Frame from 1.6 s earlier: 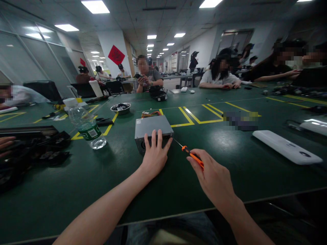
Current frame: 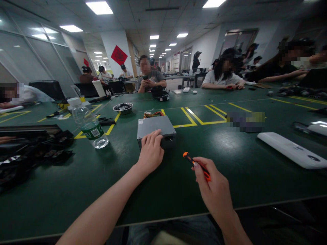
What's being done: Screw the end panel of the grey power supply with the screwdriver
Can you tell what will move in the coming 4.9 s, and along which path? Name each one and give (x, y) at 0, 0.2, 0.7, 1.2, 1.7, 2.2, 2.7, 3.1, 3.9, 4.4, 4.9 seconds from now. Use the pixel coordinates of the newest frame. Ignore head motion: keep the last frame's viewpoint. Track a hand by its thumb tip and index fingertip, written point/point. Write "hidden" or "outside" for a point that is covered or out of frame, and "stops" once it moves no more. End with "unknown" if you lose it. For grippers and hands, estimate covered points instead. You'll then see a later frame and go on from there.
orange and black screwdriver: (191, 160) (185, 161) (183, 158) (177, 160) (180, 159) (180, 156) (176, 161) (179, 158) (178, 158) (179, 159) (180, 160)
left hand: (161, 147)/(166, 137) (159, 144)/(161, 131) (160, 145)/(163, 132) (161, 146)/(163, 132) (160, 146)/(163, 132) (160, 146)/(162, 132) (161, 146)/(163, 132) (160, 146)/(162, 132) (160, 142)/(163, 133) (161, 140)/(162, 134) (162, 139)/(162, 134)
right hand: (196, 165)/(193, 161) (189, 166)/(185, 162) (186, 163)/(184, 160) (179, 169)/(177, 159) (181, 165)/(180, 159) (184, 166)/(181, 160) (180, 170)/(175, 162) (180, 168)/(177, 158) (180, 168)/(177, 159) (181, 167)/(178, 158) (181, 166)/(180, 159)

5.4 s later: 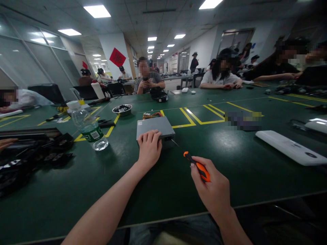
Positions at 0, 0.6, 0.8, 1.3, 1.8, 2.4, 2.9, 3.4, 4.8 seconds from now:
left hand: (160, 141)/(162, 134) (164, 149)/(170, 140) (165, 149)/(170, 140) (165, 151)/(170, 140) (164, 152)/(170, 141) stops
right hand: (194, 166)/(192, 159) (193, 164)/(192, 157) (193, 164)/(192, 157) (193, 165)/(191, 157) (194, 163)/(192, 157) (193, 162)/(191, 155) (192, 162)/(190, 154) (192, 163)/(189, 154) (189, 167)/(183, 157)

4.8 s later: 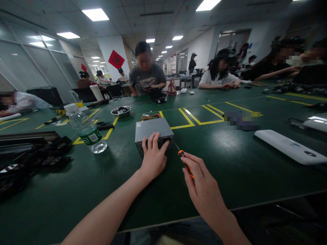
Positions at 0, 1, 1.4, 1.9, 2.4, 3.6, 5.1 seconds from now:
orange and black screwdriver: (184, 159) (188, 157) (192, 156) (197, 147) (190, 157) (187, 156) (181, 159)
right hand: (187, 168)/(181, 158) (191, 165)/(190, 157) (196, 162)/(195, 156) (202, 155)/(201, 146) (192, 163)/(192, 168) (187, 168)/(186, 157) (186, 186)/(184, 175)

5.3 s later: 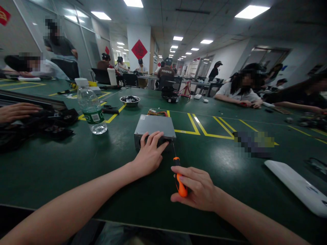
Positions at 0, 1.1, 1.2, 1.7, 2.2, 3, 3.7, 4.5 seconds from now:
orange and black screwdriver: (177, 166) (173, 168) (173, 167) (172, 167) (175, 167) (180, 164) (183, 161) (181, 169)
left hand: (159, 153)/(168, 143) (158, 153)/(168, 143) (158, 153)/(168, 143) (158, 153)/(168, 143) (158, 153)/(168, 143) (160, 153)/(171, 144) (164, 155)/(173, 143) (154, 148)/(161, 146)
right hand: (174, 201)/(177, 181) (172, 199)/(170, 182) (173, 197)/(166, 183) (171, 198)/(167, 184) (172, 193)/(172, 182) (178, 172)/(178, 172) (181, 168)/(182, 166) (181, 179)/(180, 179)

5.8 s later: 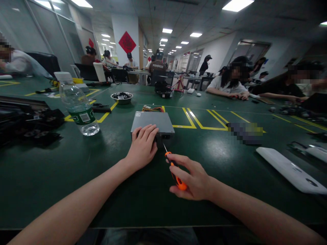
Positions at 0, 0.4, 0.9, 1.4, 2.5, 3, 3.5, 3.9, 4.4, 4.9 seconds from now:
orange and black screwdriver: (171, 161) (170, 163) (171, 162) (166, 162) (170, 160) (174, 158) (172, 158) (172, 158) (174, 155) (176, 153)
left hand: (155, 142)/(160, 130) (152, 144)/(158, 141) (158, 152)/(167, 140) (161, 152)/(168, 138) (153, 152)/(159, 149) (154, 141)/(163, 131) (155, 140)/(162, 131) (157, 139)/(162, 132) stops
right hand: (171, 187)/(169, 172) (170, 193)/(170, 177) (174, 191)/(171, 179) (173, 192)/(164, 180) (177, 189)/(169, 178) (173, 177)/(171, 175) (174, 169)/(170, 171) (173, 169)/(169, 170) (176, 164)/(172, 166) (177, 163)/(175, 164)

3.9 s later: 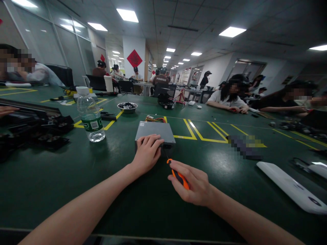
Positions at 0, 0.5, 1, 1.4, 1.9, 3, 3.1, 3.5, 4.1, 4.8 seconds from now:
orange and black screwdriver: (173, 167) (175, 164) (177, 162) (179, 161) (177, 165) (192, 164) (192, 164) (191, 163) (187, 166) (184, 168)
left hand: (159, 148)/(164, 142) (160, 147)/(164, 142) (160, 146)/(163, 142) (160, 146)/(163, 142) (159, 147)/(164, 142) (161, 156)/(170, 149) (161, 157)/(170, 149) (161, 159)/(170, 149) stops
right hand: (173, 178)/(170, 178) (176, 173)/(173, 174) (178, 172)/(175, 172) (179, 169)/(179, 170) (178, 173)/(177, 174) (192, 168)/(195, 174) (192, 168)/(195, 174) (191, 167)/(193, 173) (187, 172)/(182, 171) (181, 181)/(176, 177)

